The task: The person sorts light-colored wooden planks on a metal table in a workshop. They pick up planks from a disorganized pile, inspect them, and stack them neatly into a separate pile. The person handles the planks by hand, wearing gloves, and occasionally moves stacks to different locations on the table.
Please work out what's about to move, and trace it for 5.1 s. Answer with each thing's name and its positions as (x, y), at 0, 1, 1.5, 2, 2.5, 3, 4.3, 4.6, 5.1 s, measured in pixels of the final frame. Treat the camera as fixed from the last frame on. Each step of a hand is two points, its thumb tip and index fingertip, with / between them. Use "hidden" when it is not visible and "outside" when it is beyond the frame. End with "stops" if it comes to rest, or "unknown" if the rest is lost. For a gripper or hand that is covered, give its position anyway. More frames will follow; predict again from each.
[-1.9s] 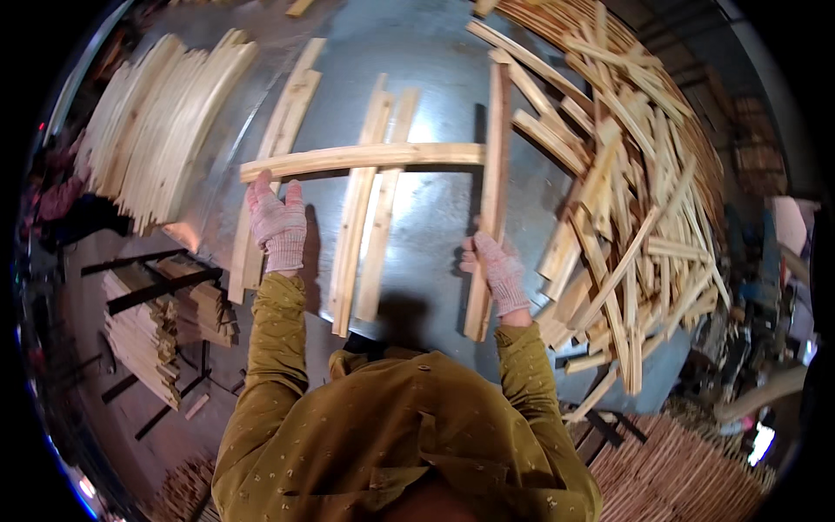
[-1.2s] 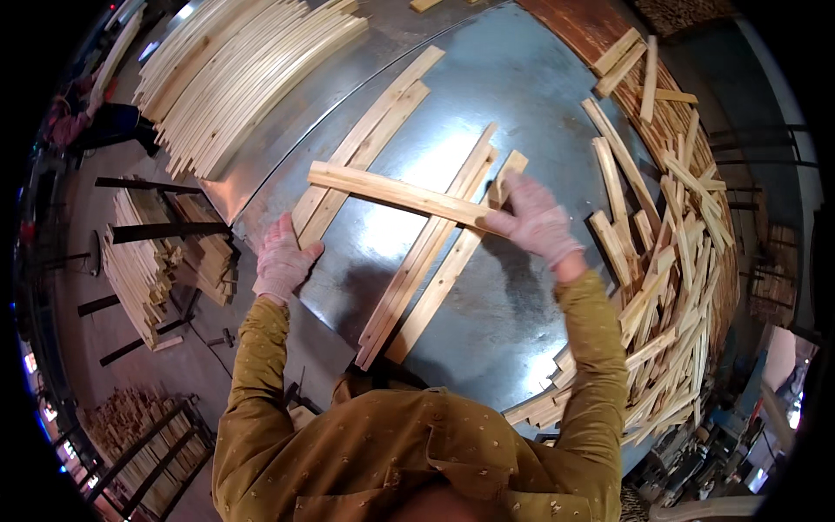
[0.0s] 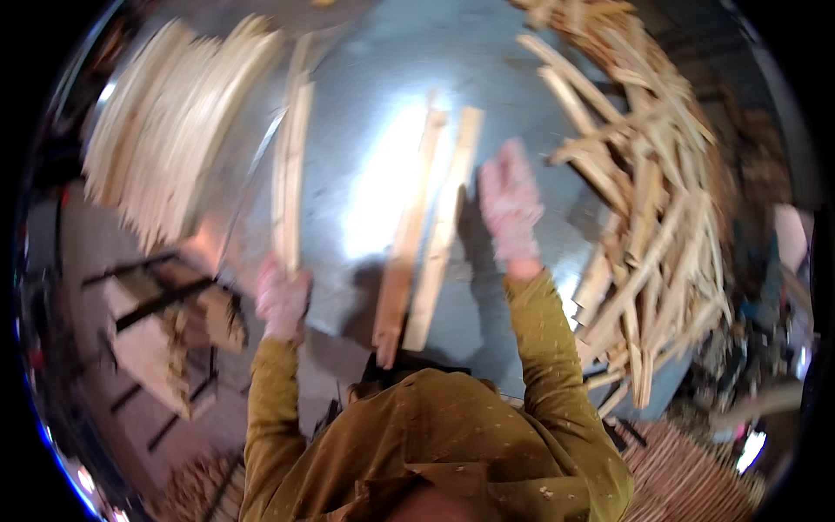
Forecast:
pale wooden plank: (298, 176) (301, 222) stops
knotty pale plank: (445, 228) (445, 228) (445, 228) (445, 228) (433, 236) (411, 204) hidden hidden hidden
tan wooden plank: hidden (619, 139) (532, 248) (546, 265) (540, 274) (429, 216) (420, 240) stops
long pale plank: hidden (666, 216) (575, 272) (553, 258) (550, 258) (441, 225) (427, 238) stops
yellowish wooden plank: hidden hidden hidden hidden hidden hidden (468, 258) (404, 208) (408, 214)
cracked pale plank: hidden hidden hidden hidden hidden hidden (657, 323) (660, 398) (623, 267)
brown wooden plank: hidden hidden hidden hidden hidden hidden (597, 340) (597, 340) (560, 291)
narrow bundle of planks: (286, 170) (293, 217) stops
left hand: (304, 270)/(278, 256) (563, 185)/(562, 161) (503, 274)/(515, 277) (484, 314)/(464, 287) (425, 300)/(402, 268) (416, 302)/(365, 269) (524, 258)/(514, 245) (448, 254)/(438, 216) (577, 345)/(580, 332)
right hand: (485, 167)/(504, 156) (620, 282)/(647, 270) (571, 283)/(555, 275) (529, 289)/(528, 269) (529, 283)/(520, 269) (412, 268)/(440, 245) (652, 366)/(665, 339) (660, 446)/(670, 425) (594, 344)/(599, 318)

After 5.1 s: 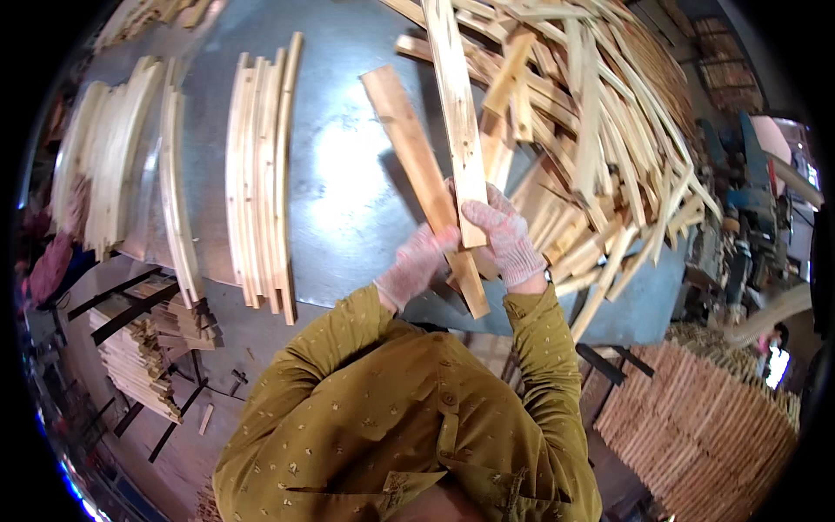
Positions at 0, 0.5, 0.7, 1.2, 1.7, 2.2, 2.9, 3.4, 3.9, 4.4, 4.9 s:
cracked pale plank: (457, 115) (382, 138) (394, 129) (360, 95) (271, 170) (271, 170) (271, 170) (271, 170) hidden hidden hidden
brown wooden plank: (424, 183) (373, 183) (374, 181) (357, 163) (297, 128) (294, 152) (184, 171) (169, 163) (177, 198) stops
pair of pale planks: hidden hidden hidden hidden hidden hidden (523, 17) (573, 80) (547, 136) (508, 125) (362, 116)
pinkish wooden plank: hidden hidden hidden hidden hidden hidden hidden hidden (607, 285) (607, 285) (571, 276)
narrow bundle of planks: (174, 193) (174, 193) (174, 193) (174, 193) (174, 193) (174, 193) (168, 174) (162, 158) (170, 196) stops
left hand: (450, 231)/(461, 220) (375, 165)/(374, 158) (380, 164)/(379, 163) (340, 141)/(350, 143) (297, 120)/(281, 121) (212, 174)/(215, 142) (190, 216)/(174, 208) (179, 221)/(144, 208) (490, 212)/(498, 197) (502, 215)/(487, 186) (390, 186)/(360, 160)
right hand: (472, 224)/(471, 192) (400, 239)/(425, 198) (392, 232)/(411, 202) (392, 175)/(387, 170) (319, 163)/(327, 128) (381, 162)/(343, 136) (540, 48)/(589, 33) (537, 106)/(576, 117) (497, 181)/(505, 161) (497, 229)/(531, 197) (558, 340)/(578, 331)

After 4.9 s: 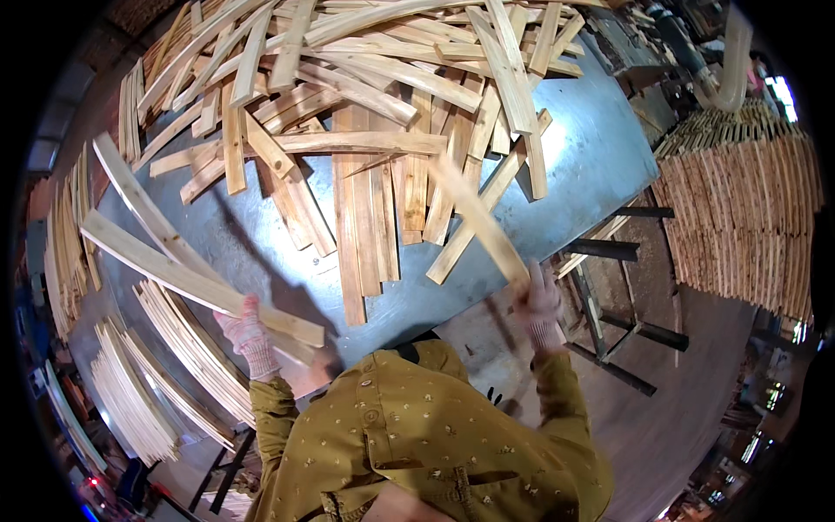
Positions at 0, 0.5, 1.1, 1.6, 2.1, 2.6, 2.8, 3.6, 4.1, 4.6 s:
pair of pale planks: (196, 271) (206, 299) (209, 322) stops
pinkish wooden plank: (476, 215) (534, 118) (282, 327) (200, 343) (171, 324) (179, 316) (166, 382) (159, 361) (161, 387) hidden
golden wooden plank: (489, 198) (420, 221) (306, 264) (109, 131) (197, 267) (193, 296) (178, 373) (161, 354) (164, 381) hidden
reddish-brown plank: hidden hidden hidden (152, 192) (152, 192) (152, 192) (152, 192) (151, 155) (208, 266) (236, 296)
narrow bundle of planks: (174, 388) (174, 388) (174, 388) (174, 388) (174, 388) (174, 388) (174, 388) (155, 361) (160, 388) (174, 395)
left hand: (250, 293)/(224, 292) (250, 337)/(222, 340) (169, 345)/(177, 301) (211, 345)/(228, 327) (171, 316)/(191, 304) (178, 321)/(198, 295) (188, 357)/(165, 342) (194, 382)/(171, 392) (221, 314)/(253, 307) (198, 405)/(196, 404)
right hand: (520, 282)/(535, 258) (525, 158)/(544, 154) (313, 189)/(278, 192) (142, 186)/(147, 153) (192, 277)/(199, 260) (197, 326)/(189, 283) (196, 338)/(178, 329) (175, 177)/(170, 175) (197, 266)/(206, 277) (217, 299)/(225, 292)

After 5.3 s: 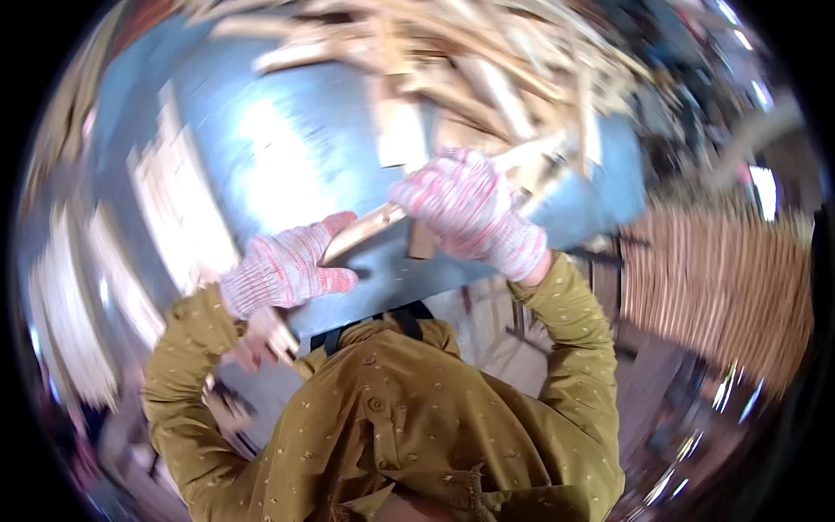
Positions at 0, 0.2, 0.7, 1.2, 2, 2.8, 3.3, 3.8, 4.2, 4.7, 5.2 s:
reddish-brown plank: (437, 189) (556, 183) (556, 304) (539, 263) hidden hidden hidden hidden hidden hidden hidden
orange-brown plank: hidden hidden (258, 150) (189, 143) (307, 203) (240, 210) (219, 33) (100, 56) (100, 56) (100, 56) hidden
pale wooden plank: hidden hidden hidden hidden (453, 26) (278, 205) (233, 204) (242, 219) stops
slim pale plank: hidden hidden hidden hidden hidden hidden hidden (369, 73) outside outside hidden
whitish wooden plank: hidden hidden hidden hidden hidden hidden hidden hidden outside outside (330, 80)
whitish wooden plank: hidden hidden hidden hidden hidden hidden hidden (508, 8) (532, 1) (544, 21) (484, 54)
left hand: (356, 262)/(359, 207) (455, 255)/(467, 222) (419, 97)/(397, 76) (416, 55)/(402, 57) (298, 225)/(326, 208) (212, 231)/(231, 205) (210, 154)/(225, 125) (402, 175)/(369, 155) outside outside (364, 158)/(361, 146)
right hand: (431, 198)/(416, 174) (552, 248)/(576, 236) (573, 290)/(573, 293) (551, 264)/(553, 263) (493, 100)/(516, 71) (301, 269)/(306, 260) (240, 62)/(244, 53) (354, 67)/(367, 57) (465, 12)/(512, 4) (523, 67)/(547, 58) (464, 128)/(467, 107)

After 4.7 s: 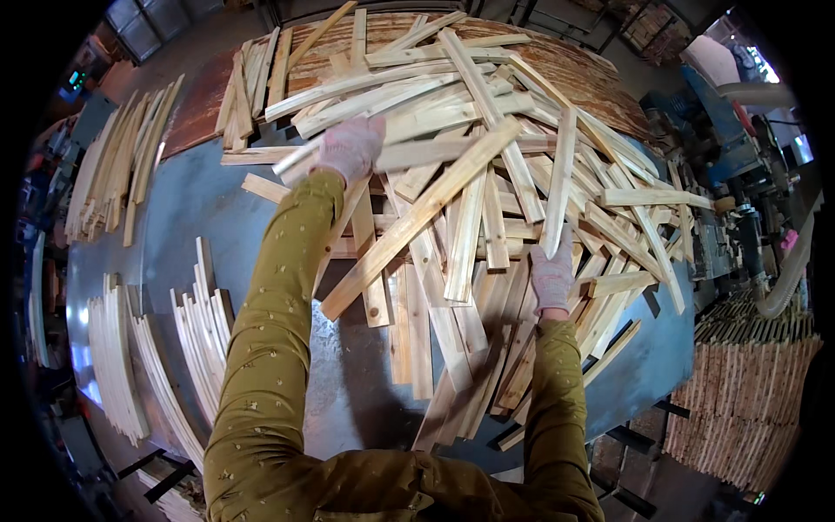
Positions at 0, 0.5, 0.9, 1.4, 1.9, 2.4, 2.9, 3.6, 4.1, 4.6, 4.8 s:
whitish wooden plank: (378, 136) (300, 316) (270, 396) (258, 392) (251, 406) (251, 406) hidden hidden hidden hidden hidden
whitish wooden plank: (560, 180) (455, 285) (305, 389) (264, 388) (259, 403) (259, 403) hidden hidden hidden hidden hidden
knotty yellowish plank: (420, 215) (420, 215) (420, 215) (360, 304) (321, 390) (270, 394) (262, 385) hidden hidden hidden hidden
golden wooden plank: hidden (439, 262) (439, 262) (439, 262) (433, 273) (334, 373) (274, 385) (277, 395) (277, 395) hidden hidden
long pale plank: hidden hidden (446, 377) (446, 377) (446, 377) (446, 377) (452, 384) (438, 373) (306, 412) (299, 408) (310, 394)
knotty golden plank: (607, 355) (607, 355) (607, 355) (607, 355) (607, 355) (607, 355) (607, 355) (580, 392) (423, 294) (354, 322) (377, 375)
left hand: (374, 158)/(372, 130) (331, 396)/(341, 369) (297, 442)/(301, 435) (307, 446)/(277, 423) (332, 435)/(334, 419) (294, 442)/(260, 429) (308, 449)/(272, 426) (407, 447)/(401, 416) (338, 500)/(318, 479) (294, 455)/(329, 440) (314, 441)/(343, 431)
right hand: (536, 247)/(567, 227) (435, 367)/(448, 333) (315, 416)/(321, 386) (317, 347)/(340, 306) (377, 322)/(434, 294) (317, 419)/(324, 375) (420, 373)/(449, 349) (573, 403)/(587, 399) (396, 392)/(398, 368) (302, 312)/(304, 318) (357, 396)/(340, 393)

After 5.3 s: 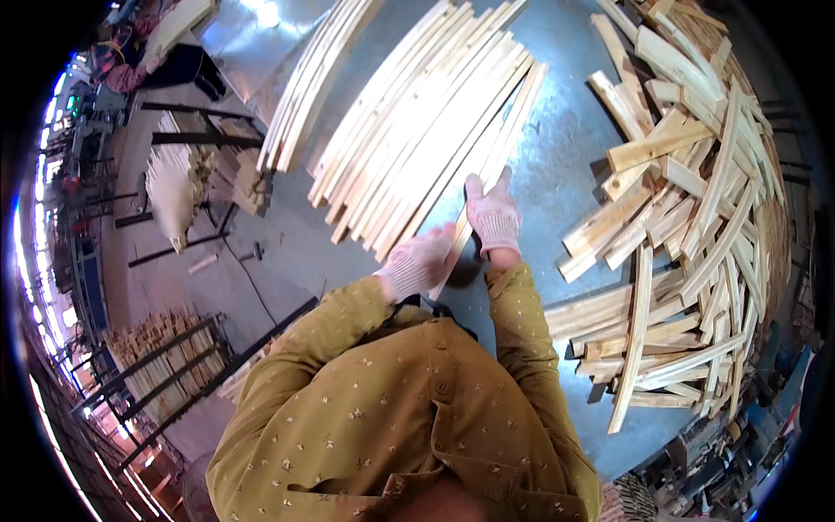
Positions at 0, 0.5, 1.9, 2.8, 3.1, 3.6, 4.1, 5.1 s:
wide bundle of planks: (417, 130) (429, 110) (418, 89) (345, 59) (284, 42) (254, 40) (254, 40) (233, 39)
narrow bundle of planks: (311, 78) (311, 78) (311, 78) (256, 44) (185, 63) (141, 172) (167, 197) (144, 154)
left hand: (447, 252)/(443, 247) (428, 71)/(416, 46) (387, 91)/(374, 66) (261, 80)/(233, 65) (193, 103)/(174, 95) (157, 186)/(144, 197) (186, 196)/(177, 202) (200, 102)/(207, 104)
right hand: (471, 174)/(514, 171) (505, 123)/(537, 119) (457, 148)/(511, 124) (386, 95)/(439, 78) (318, 57)/(363, 40) (276, 45)/(315, 28) (279, 55)/(306, 41) outside

